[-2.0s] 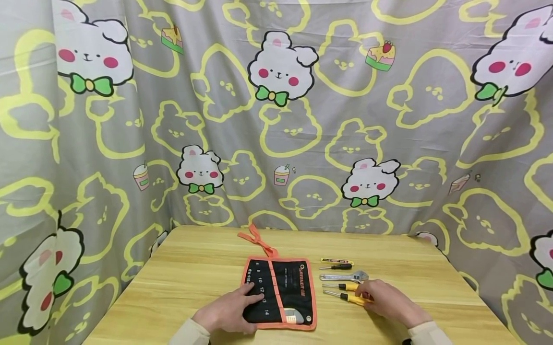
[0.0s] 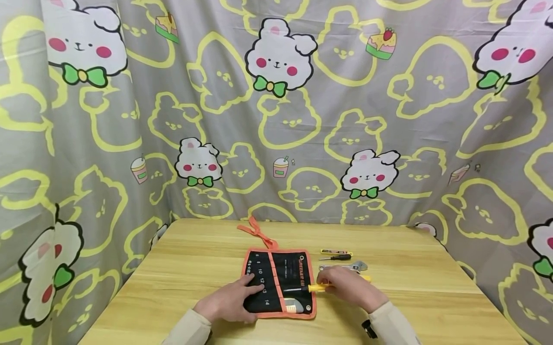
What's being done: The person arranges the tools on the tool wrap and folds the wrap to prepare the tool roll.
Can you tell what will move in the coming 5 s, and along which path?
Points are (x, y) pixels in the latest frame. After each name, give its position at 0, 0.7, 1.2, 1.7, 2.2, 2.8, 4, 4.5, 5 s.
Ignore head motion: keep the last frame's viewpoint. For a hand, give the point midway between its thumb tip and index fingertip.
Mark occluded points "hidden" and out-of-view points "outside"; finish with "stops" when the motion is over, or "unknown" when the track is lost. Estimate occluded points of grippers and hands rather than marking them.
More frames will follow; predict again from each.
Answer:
yellow-handled screwdriver: (311, 288) (304, 291) (302, 292) (300, 291) (295, 292) (292, 292) (289, 292) stops
right hand: (323, 292) (316, 295) (320, 295) (323, 295) (316, 296) (313, 297) (306, 294) stops

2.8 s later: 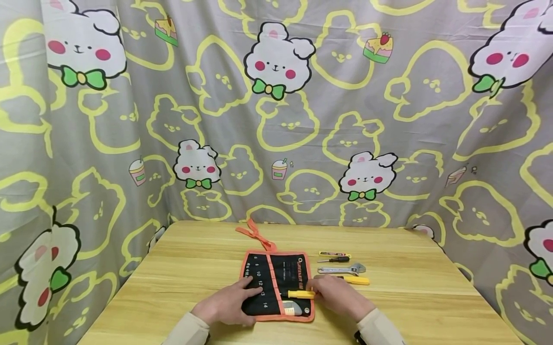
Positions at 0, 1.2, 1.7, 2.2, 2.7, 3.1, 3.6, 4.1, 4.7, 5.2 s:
right hand: (311, 299) (305, 297) (303, 298) (303, 299) (302, 299) (300, 299) (296, 299) (299, 300) (293, 299) (286, 298)

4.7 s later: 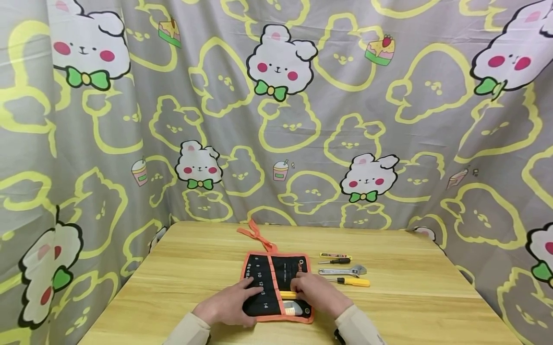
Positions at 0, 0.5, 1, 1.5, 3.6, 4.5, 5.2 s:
right hand: (293, 300) (287, 299) (285, 299) (299, 297) (361, 287) stops

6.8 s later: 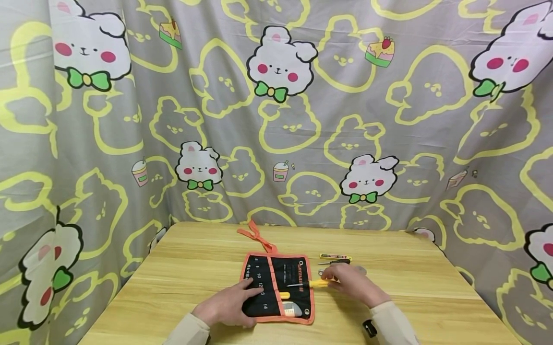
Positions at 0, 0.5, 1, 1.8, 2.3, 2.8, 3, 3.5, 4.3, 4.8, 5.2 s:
yellow-handled screwdriver: (312, 284) (303, 285) (297, 286) (290, 286) (287, 286) (286, 286) (285, 286) stops
right hand: (326, 287) (317, 289) (310, 290) (302, 292) stops

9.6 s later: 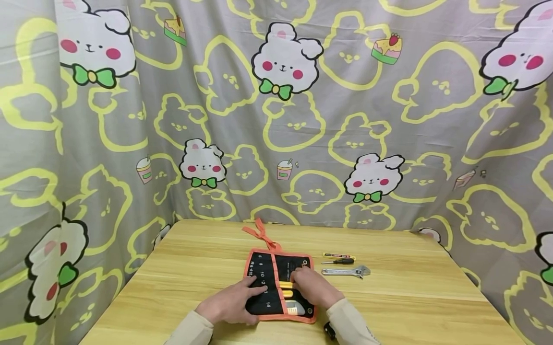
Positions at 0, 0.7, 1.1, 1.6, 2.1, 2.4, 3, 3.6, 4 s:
right hand: (291, 289) (308, 280) (326, 274) (348, 272) (357, 275) (358, 277) (357, 282) (354, 280) (350, 275)

